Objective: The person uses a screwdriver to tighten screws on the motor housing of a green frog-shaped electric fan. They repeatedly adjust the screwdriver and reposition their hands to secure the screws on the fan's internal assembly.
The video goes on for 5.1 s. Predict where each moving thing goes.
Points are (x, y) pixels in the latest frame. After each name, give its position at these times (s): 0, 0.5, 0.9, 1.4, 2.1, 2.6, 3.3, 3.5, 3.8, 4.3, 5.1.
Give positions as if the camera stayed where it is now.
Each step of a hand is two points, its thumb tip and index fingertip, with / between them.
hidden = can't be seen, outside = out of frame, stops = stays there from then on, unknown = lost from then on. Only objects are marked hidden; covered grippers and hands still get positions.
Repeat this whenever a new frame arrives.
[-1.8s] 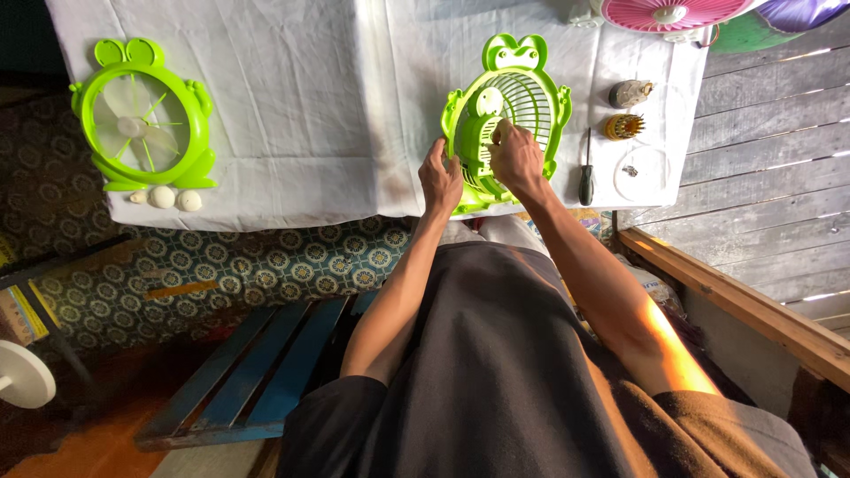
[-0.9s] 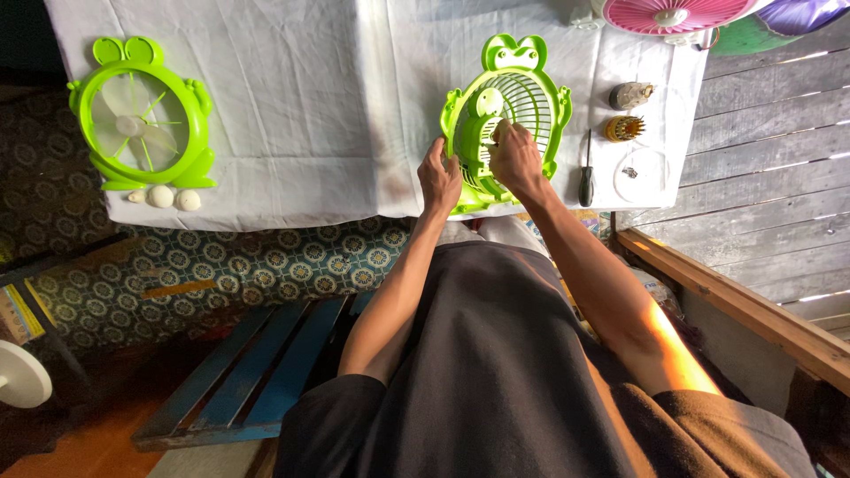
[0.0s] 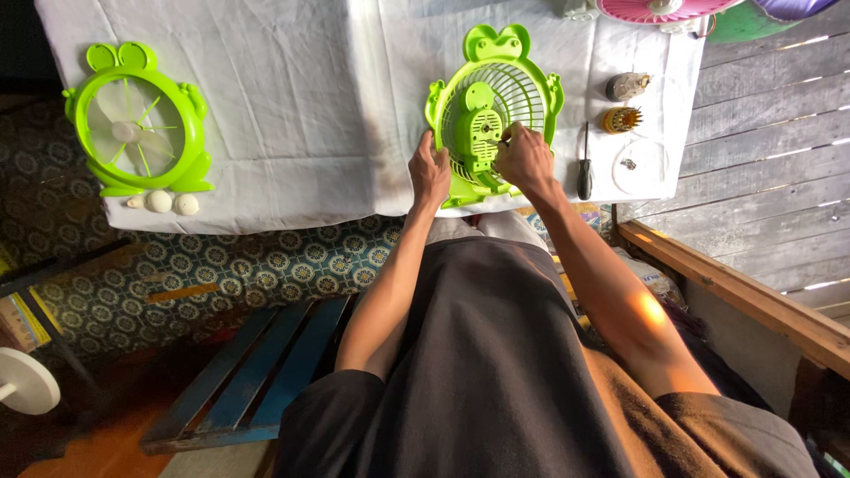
short stubby screwdriver: (506, 138) (516, 161) (511, 165) (508, 164) (503, 161) (498, 163) (499, 162) (500, 161) stops
right hand: (501, 147)/(506, 139) (521, 167)/(516, 162) (517, 172)/(514, 167) (513, 170)/(512, 164) (502, 163)/(507, 173) (500, 164)/(506, 176) (498, 168)/(503, 178) (504, 173)/(504, 180) (500, 168)/(505, 166) (496, 166)/(501, 179) (495, 169)/(501, 168)

